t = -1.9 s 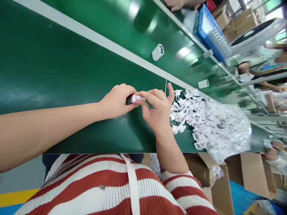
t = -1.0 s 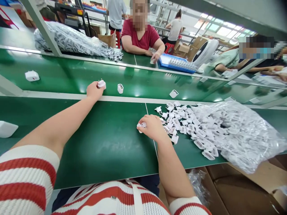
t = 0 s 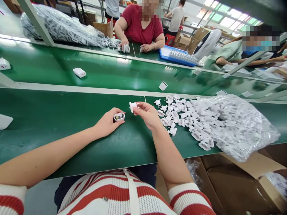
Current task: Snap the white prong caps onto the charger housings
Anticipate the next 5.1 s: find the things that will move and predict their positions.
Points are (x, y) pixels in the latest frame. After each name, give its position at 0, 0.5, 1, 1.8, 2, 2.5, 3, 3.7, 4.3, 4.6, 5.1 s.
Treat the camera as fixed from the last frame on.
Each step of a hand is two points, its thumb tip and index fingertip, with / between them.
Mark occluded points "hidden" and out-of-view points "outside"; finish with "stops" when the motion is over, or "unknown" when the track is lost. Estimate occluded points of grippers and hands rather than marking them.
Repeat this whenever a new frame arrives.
white charger housing: (119, 117) (121, 120) (121, 120) (121, 120) (121, 120) (121, 123) stops
white prong cap: (133, 107) (126, 112) (126, 107) (128, 110) (126, 112) (119, 118) (117, 120) stops
left hand: (124, 122)/(122, 114) (112, 111)/(113, 101) (70, 66)/(63, 66) (75, 76)/(52, 64) (109, 113)/(105, 96) (123, 126)/(122, 122) (122, 125)/(122, 122) stops
right hand: (132, 109)/(134, 105) (128, 112)/(127, 109) (130, 112)/(130, 109) (130, 107)/(130, 106) (127, 112)/(129, 107) (124, 117)/(119, 116) (124, 118)/(118, 119) stops

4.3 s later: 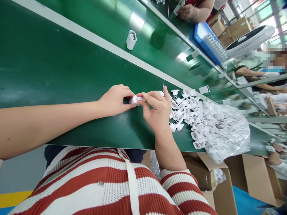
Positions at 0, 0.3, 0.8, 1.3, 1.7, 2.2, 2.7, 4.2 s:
white charger housing: (132, 101) (131, 101) (130, 101) (131, 101) (130, 100) (133, 100) (138, 100) (138, 105)
white prong cap: (137, 99) (135, 99) (127, 97) (127, 96) (126, 95) (139, 96) (145, 98) (146, 103)
white charger housing: (131, 39) (131, 39) (131, 39) (131, 39) (131, 39) (131, 39) (92, 4) (108, 82)
left hand: (138, 106)/(135, 102) (137, 105)/(135, 102) (136, 105)/(135, 104) (136, 105)/(135, 103) (137, 104)/(135, 103) (127, 85)/(126, 70) (106, 30)/(100, 21) (141, 108)/(139, 106)
right hand: (142, 97)/(137, 97) (144, 99)/(136, 98) (142, 98)/(137, 98) (143, 98)/(139, 97) (143, 98)/(139, 97) (141, 100)/(137, 96) (137, 103)/(136, 97) (144, 102)/(143, 99)

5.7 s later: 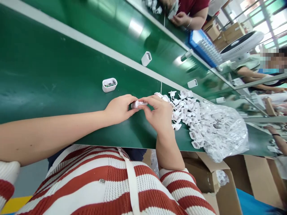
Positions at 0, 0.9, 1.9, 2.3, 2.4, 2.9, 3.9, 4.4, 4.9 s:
white charger housing: (134, 106) (105, 12) outside outside outside outside outside outside hidden
white prong cap: (139, 104) (107, 1) outside outside outside outside outside outside hidden
white charger housing: (146, 59) (146, 59) (139, 106) (136, 105) (135, 105) (134, 106) (140, 108) (122, 25) (110, 20)
white prong cap: hidden (172, 91) (157, 99) (142, 103) (140, 103) (139, 105) (140, 105) (124, 15) (110, 7)
white charger housing: (192, 84) (192, 84) (192, 84) (192, 84) (192, 84) (192, 84) (192, 84) (192, 84) (167, 91)
white prong cap: hidden hidden hidden hidden hidden hidden hidden (157, 93) (164, 88)
left hand: (140, 109)/(139, 104) (121, 26)/(99, 2) (136, 111)/(138, 100) (137, 111)/(136, 105) (137, 111)/(136, 106) (137, 111)/(135, 107) (140, 112)/(137, 107) (122, 39)/(107, 22) unknown
right hand: (141, 103)/(137, 103) (158, 94)/(159, 88) (148, 98)/(150, 93) (142, 103)/(140, 98) (141, 103)/(137, 100) (140, 102)/(135, 101) (148, 98)/(146, 92) (153, 96)/(153, 91) (173, 85)/(164, 84)

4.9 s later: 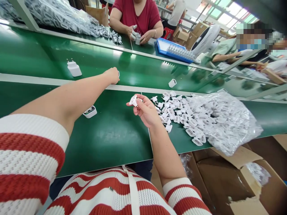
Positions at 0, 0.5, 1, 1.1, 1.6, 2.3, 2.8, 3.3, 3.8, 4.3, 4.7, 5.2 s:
white charger housing: (127, 106) (119, 121) (109, 125) (110, 124) (112, 122) (107, 124) (106, 122) (106, 121) (99, 126) (104, 134) (78, 74) (63, 64)
white prong cap: (134, 101) (127, 124) (90, 138) (85, 140) (97, 131) (88, 136) (81, 129) (83, 126) (93, 127) (108, 126) (85, 70) (75, 67)
right hand: (137, 98)/(135, 97) (128, 106)/(129, 100) (117, 114)/(121, 111) (116, 116)/(120, 111) (118, 115)/(120, 103) (118, 117)/(114, 113) (116, 116)/(115, 115) (116, 116)/(114, 118) (118, 117)/(114, 116) (116, 117)/(117, 102) (136, 107)/(137, 99) (132, 103)/(135, 94)

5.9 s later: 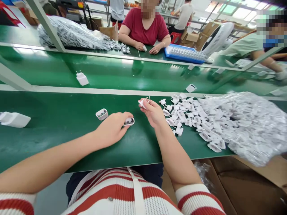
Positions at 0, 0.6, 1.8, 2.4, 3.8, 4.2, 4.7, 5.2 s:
white charger housing: (102, 114) (102, 114) (102, 114) (102, 114) (122, 121) (119, 122) (118, 123) (120, 121)
white charger housing: (129, 122) (126, 121) (123, 123) (102, 79) hidden hidden hidden (46, 78)
white prong cap: (143, 103) (128, 116) (125, 120) (102, 76) hidden hidden hidden (44, 72)
white prong cap: hidden hidden hidden (155, 101) (112, 121) (110, 123) (108, 124) (116, 120)
left hand: (130, 123)/(132, 118) (131, 124)/(128, 121) (131, 123)/(129, 119) (110, 81)/(103, 79) (127, 125)/(124, 120) (126, 124)/(124, 120) (126, 124)/(125, 121) (127, 124)/(127, 116)
right hand: (142, 100)/(142, 101) (129, 115)/(129, 112) (128, 118)/(125, 115) (153, 107)/(152, 104) (126, 117)/(121, 113) (125, 118)/(120, 116) (125, 118)/(120, 119) (123, 120)/(120, 111)

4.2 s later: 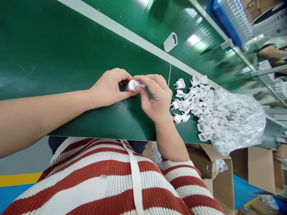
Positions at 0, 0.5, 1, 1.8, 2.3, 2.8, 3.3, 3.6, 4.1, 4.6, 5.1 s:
white charger housing: (129, 87) (127, 88) (133, 86) outside outside outside hidden hidden hidden hidden hidden
white prong cap: (135, 85) (127, 85) (146, 81) outside outside hidden hidden hidden hidden hidden hidden
white charger housing: (170, 42) (170, 42) (170, 42) (170, 42) (154, 39) (142, 87) (134, 88) (134, 89) (130, 88) stops
white prong cap: hidden hidden hidden (178, 76) (169, 72) (155, 74) (141, 86) (140, 85) (137, 87) stops
left hand: (137, 93)/(133, 87) (136, 93)/(133, 87) (138, 94)/(138, 82) (124, 4)/outside (140, 53)/(140, 24) (137, 97)/(136, 87) (137, 97)/(136, 91) stops
right hand: (141, 84)/(131, 78) (140, 84)/(130, 83) (135, 85)/(135, 69) (170, 73)/(175, 69) (174, 64)/(162, 70) (160, 70)/(152, 71) (143, 87)/(142, 81) (144, 85)/(140, 82) (141, 87)/(135, 84) (142, 85)/(135, 84) (141, 87)/(134, 80)

